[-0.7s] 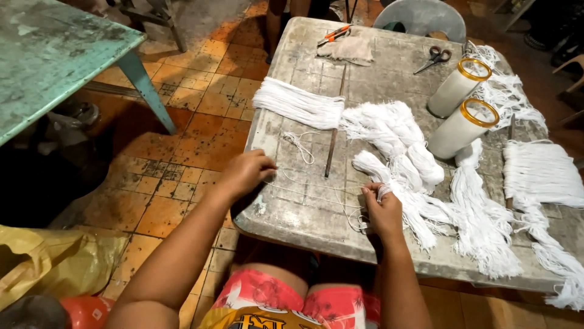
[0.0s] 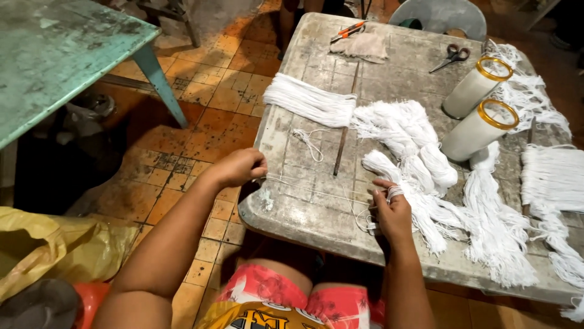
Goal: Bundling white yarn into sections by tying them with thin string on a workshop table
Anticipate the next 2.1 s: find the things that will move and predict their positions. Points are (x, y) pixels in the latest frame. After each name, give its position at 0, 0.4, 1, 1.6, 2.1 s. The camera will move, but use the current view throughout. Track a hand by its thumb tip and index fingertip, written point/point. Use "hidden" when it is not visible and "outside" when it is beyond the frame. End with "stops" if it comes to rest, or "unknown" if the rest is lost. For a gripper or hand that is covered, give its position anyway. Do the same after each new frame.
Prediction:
thin white string: (319, 189) (316, 190) (322, 181) (355, 179) (358, 185)
spool of white string: hidden hidden (387, 218) (359, 212) (338, 208)
left hand: (266, 176)/(260, 174) (262, 180)/(255, 179) (263, 182)/(259, 164) (353, 180)/(355, 169) (354, 198)/(354, 190)
right hand: (374, 193)/(372, 182) (369, 195)/(367, 185) (386, 185)/(402, 166) (354, 179)/(371, 155) (347, 182)/(335, 180)

